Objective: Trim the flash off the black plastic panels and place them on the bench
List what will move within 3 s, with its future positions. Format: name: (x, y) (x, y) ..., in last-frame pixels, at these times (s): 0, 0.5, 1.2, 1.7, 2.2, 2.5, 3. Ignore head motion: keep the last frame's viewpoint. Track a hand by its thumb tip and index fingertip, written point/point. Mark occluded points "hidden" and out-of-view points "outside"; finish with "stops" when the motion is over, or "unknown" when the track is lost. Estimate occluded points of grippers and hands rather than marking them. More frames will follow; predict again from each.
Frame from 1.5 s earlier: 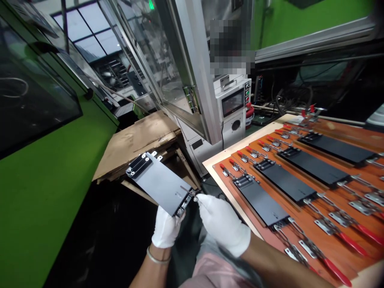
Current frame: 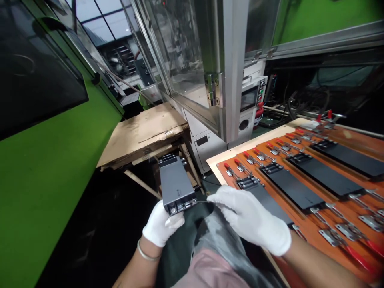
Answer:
black plastic panel: (176, 184) (178, 189) (183, 187) (186, 185) (186, 186) (188, 186) (190, 187)
thin metal trimming tool: (203, 201) (194, 199) (197, 208) (198, 203) (198, 195) (194, 195) (197, 202)
left hand: (179, 200)/(172, 212) (179, 206)/(172, 213) (183, 204)/(175, 210) (185, 203)/(177, 209) (186, 204)/(179, 208) (189, 204)/(182, 208) (191, 204)/(185, 207)
right hand: (225, 207)/(206, 203) (214, 202)/(207, 208) (215, 201)/(210, 208) (217, 200)/(208, 205) (219, 198)/(211, 203) (215, 200)/(207, 205) (217, 204)/(208, 207)

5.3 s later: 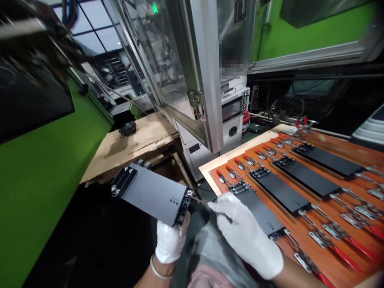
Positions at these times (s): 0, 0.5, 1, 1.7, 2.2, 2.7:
thin metal trimming tool: (205, 204) (205, 202) (199, 210) (194, 223) (196, 224) (231, 202)
right hand: (221, 213)/(208, 212) (219, 212)/(206, 210) (214, 220)/(203, 222) (209, 229)/(203, 238) (213, 230)/(202, 231) (226, 214)/(229, 219)

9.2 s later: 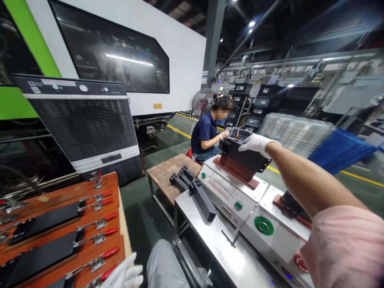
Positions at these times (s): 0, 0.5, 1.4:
black plastic panel: (245, 157) (243, 160) (240, 166)

